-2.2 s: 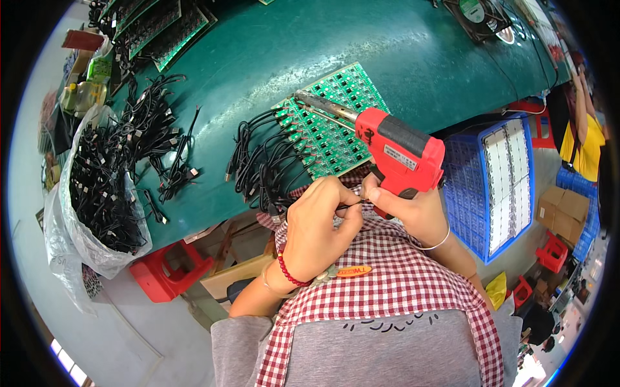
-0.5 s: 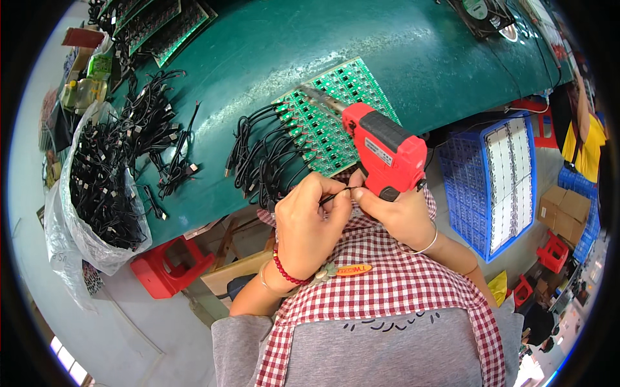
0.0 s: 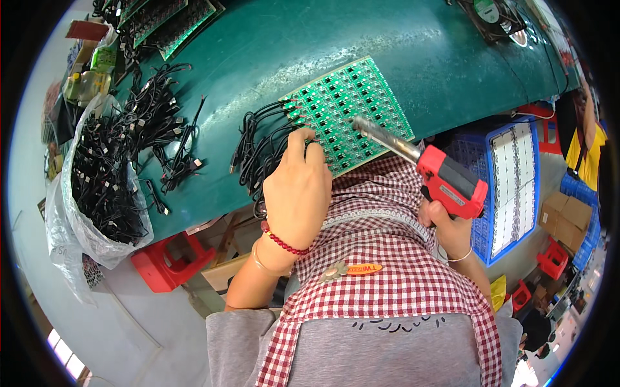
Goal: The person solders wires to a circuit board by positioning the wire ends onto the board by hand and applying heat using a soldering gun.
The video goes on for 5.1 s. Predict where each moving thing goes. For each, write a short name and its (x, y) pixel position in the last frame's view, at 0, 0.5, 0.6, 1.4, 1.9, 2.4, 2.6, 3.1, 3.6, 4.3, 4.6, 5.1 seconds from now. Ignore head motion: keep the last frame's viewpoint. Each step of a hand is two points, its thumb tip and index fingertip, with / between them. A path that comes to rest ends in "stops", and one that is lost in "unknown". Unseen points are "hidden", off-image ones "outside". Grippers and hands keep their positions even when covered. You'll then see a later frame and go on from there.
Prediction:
red soldering gun: (446, 179) (433, 204) (433, 203) (441, 205) (437, 207) (437, 209) (441, 206) (470, 178) (475, 163) (388, 163) (395, 132) (402, 147)
black USB cable: (262, 201) (260, 201) (259, 201) (259, 202) (259, 202) (259, 201) (259, 201) (286, 194) (286, 194) hidden hidden hidden
black USB cable: (184, 141) (184, 141) (184, 141) (184, 141) (184, 141) (184, 141) (184, 141) (184, 141) (208, 155) (338, 209) (341, 211) (335, 209)
right hand: (431, 203)/(425, 201) (416, 228)/(419, 208) (414, 229)/(417, 207) (419, 231)/(420, 215) (416, 234)/(417, 215) (417, 233)/(419, 214) (418, 233)/(420, 214) (452, 198)/(444, 182) (442, 188)/(443, 159) (365, 196)/(373, 162) (376, 189)/(371, 152) (367, 195)/(366, 183)

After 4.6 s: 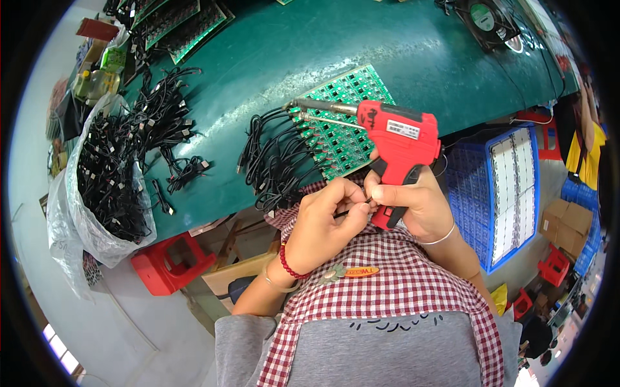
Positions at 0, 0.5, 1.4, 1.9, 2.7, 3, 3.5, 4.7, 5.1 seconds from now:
red soldering gun: (395, 135) (401, 151) (391, 158) (390, 156) (391, 162) (395, 158) (389, 159) (439, 211) (436, 215)
black USB cable: (344, 211) (338, 209) (337, 209) (342, 208) (360, 211) (335, 202) (342, 211) (265, 202) (264, 203)
left hand: (366, 205)/(359, 203) (353, 200)/(345, 201) (354, 199)/(347, 199) (350, 204)/(346, 202) (351, 217)/(354, 212) (340, 199)/(340, 196) (352, 209)/(348, 204) (327, 176)/(321, 170) (326, 176)/(322, 170)
right hand: (377, 189)/(372, 156) (368, 196)/(368, 186) (368, 208)/(363, 197) (366, 200)/(371, 170) (367, 214)/(366, 199) (369, 202)/(370, 188) (365, 206)/(367, 186) (419, 236)/(419, 222) (416, 239)/(416, 223)

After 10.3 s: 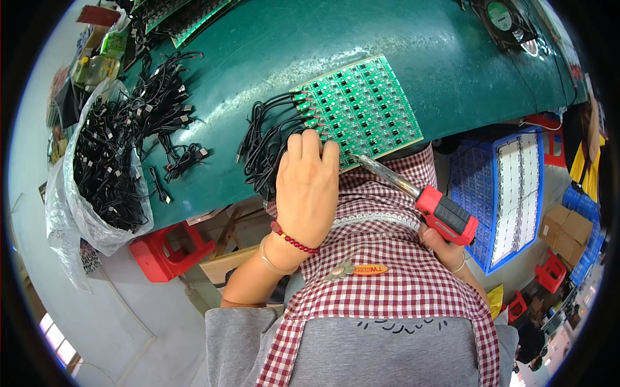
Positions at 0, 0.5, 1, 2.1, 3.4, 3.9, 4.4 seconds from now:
red soldering gun: (444, 213) (443, 213) (437, 214) (574, 153) (562, 153) (562, 160) (564, 170)
black USB cable: (268, 192) (267, 191) (267, 193) (254, 175) hidden hidden hidden
left hand: (324, 163)/(328, 154) (331, 159)/(329, 156) (330, 158)/(329, 155) (320, 161)/(321, 158) (211, 381)/outside (215, 384)/outside outside
right hand: (419, 236)/(421, 224) (419, 236)/(422, 223) (415, 235)/(419, 222) (561, 133)/(557, 124) (554, 144)/(549, 137) (553, 152)/(548, 144) (555, 160)/(550, 150)

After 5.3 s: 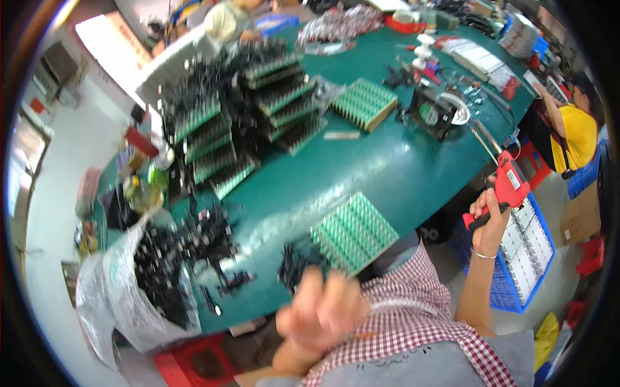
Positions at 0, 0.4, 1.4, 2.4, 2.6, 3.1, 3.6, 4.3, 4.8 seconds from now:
red soldering gun: (510, 179) (486, 191) (473, 192) (472, 191) (472, 191) (462, 192) (446, 187) (422, 198) (425, 206)
black USB cable: (235, 283) (235, 283) (235, 283) (235, 283) (235, 283) (235, 283) (244, 276) (243, 248) (270, 271)
left hand: (289, 318)/(307, 321) (320, 242)/(325, 227) (338, 267)/(330, 235) (353, 269)/(339, 244) (356, 266)/(342, 242) (335, 264)/(328, 255) (232, 280)/(234, 272) (232, 212)/(233, 217) (286, 216)/(293, 217)
right hand: (492, 189)/(492, 178) (465, 208)/(465, 191) (454, 210)/(453, 194) (452, 210)/(451, 195) (452, 209)/(451, 195) (445, 211)/(444, 194) (432, 210)/(429, 192) (409, 221)/(405, 204) (408, 230)/(409, 210)

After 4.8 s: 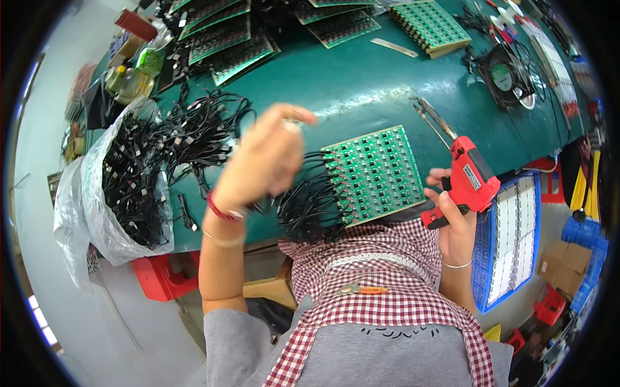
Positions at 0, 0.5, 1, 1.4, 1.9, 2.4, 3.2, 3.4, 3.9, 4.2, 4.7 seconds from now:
red soldering gun: (470, 174) (410, 175) (426, 166) (418, 166) (397, 163) (458, 179) (435, 188) (434, 190) (442, 192) (442, 196) (438, 198)
black USB cable: (260, 201) (357, 212) (356, 215) (358, 212) (363, 205) (324, 204) (313, 219) stops
left hand: (297, 128)/(306, 130) (372, 204)/(363, 207) (368, 208)/(360, 207) (370, 209)/(365, 207) (367, 200)/(367, 197) (339, 149)/(336, 146) stops
right hand: (442, 193)/(448, 168) (389, 206)/(401, 173) (393, 205)/(398, 176) (389, 209)/(394, 181) (379, 203)/(385, 175) (439, 199)/(440, 196) (421, 207)/(421, 205) (421, 206)/(420, 213) (422, 212)/(425, 207) (427, 213)/(424, 205) (426, 213)/(423, 223)

